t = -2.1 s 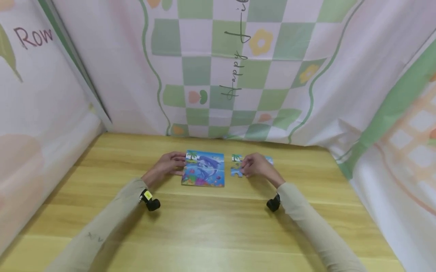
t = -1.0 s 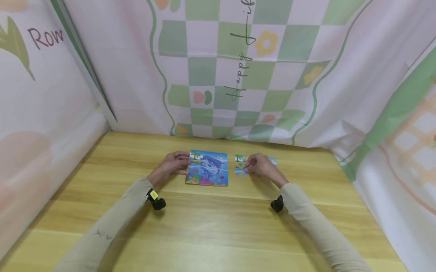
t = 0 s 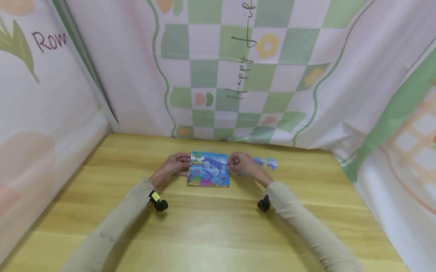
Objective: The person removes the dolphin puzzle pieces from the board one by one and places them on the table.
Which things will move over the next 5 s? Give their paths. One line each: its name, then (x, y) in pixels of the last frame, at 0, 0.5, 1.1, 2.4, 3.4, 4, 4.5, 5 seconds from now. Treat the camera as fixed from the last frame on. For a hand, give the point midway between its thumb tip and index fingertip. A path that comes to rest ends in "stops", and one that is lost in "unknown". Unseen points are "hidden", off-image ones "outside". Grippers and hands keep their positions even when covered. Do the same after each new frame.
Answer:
blue puzzle piece with dolphin face: (208, 168) (208, 168) (207, 167) (209, 165) (219, 165) (236, 163) (253, 166) (259, 172)
right hand: (237, 166) (216, 168) (214, 168) (216, 163) (229, 160) (245, 158) (262, 162) (268, 167)

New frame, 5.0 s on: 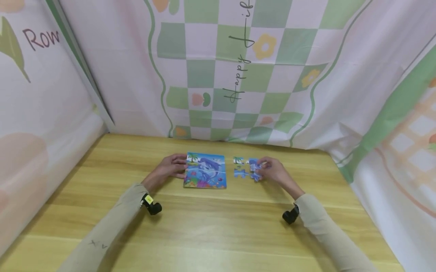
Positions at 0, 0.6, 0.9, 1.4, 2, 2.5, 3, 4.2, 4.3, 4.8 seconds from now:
right hand: (266, 168) (268, 173) (267, 173) (267, 173) (266, 169) (254, 161) (234, 158) (220, 171) (221, 171) (223, 174)

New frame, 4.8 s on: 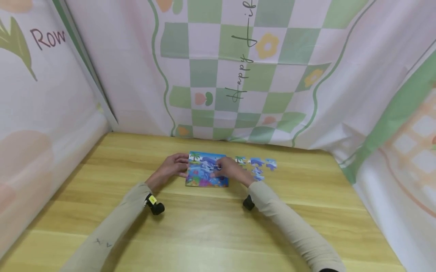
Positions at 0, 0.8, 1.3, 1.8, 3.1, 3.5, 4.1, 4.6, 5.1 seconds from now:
blue puzzle piece with dolphin tail: (217, 169) (218, 166) (227, 164) (240, 163) (270, 173) (274, 175) (273, 175) stops
right hand: (224, 173) (222, 167) (236, 161) (253, 162) (284, 171) (289, 175) stops

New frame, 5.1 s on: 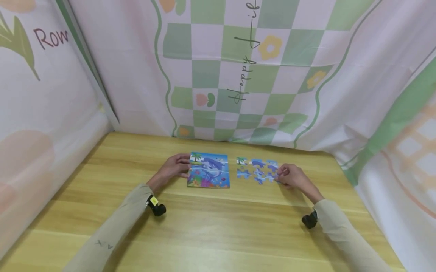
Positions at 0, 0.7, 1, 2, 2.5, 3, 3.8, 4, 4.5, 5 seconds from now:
corner puzzle piece with green coral: (194, 181) (194, 181) (194, 181) (194, 181) (194, 181) (194, 181) (195, 179) (196, 176) (204, 172) (216, 176)
right hand: (287, 177) (275, 172) (258, 171) (208, 173) (207, 175) (207, 175) (208, 174) (208, 173) (216, 167) (228, 172)

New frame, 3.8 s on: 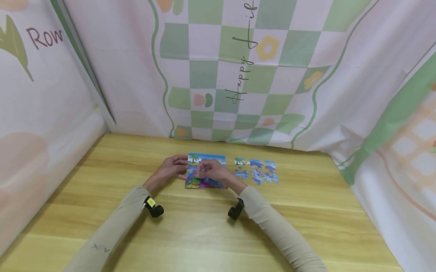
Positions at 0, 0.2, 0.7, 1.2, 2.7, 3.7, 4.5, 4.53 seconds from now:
corner puzzle piece with green coral: (193, 180) (194, 176) (202, 173) (214, 176) (242, 189) (241, 188) stops
right hand: (206, 174) (206, 173) (214, 168) (226, 172) (253, 186) (254, 185) stops

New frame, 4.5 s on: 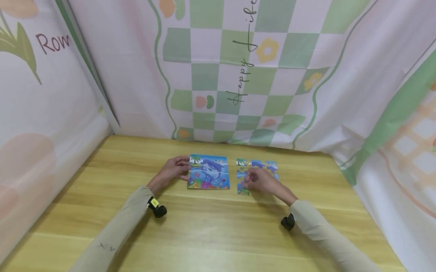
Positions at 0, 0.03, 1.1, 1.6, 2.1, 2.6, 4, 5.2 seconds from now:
puzzle piece with magenta coral: (208, 184) (208, 184) (208, 184) (208, 184) (206, 184) (208, 182) (218, 180) (252, 182)
right hand: (254, 183) (254, 183) (218, 177) (215, 181) (215, 181) (216, 179) (229, 176) (264, 177)

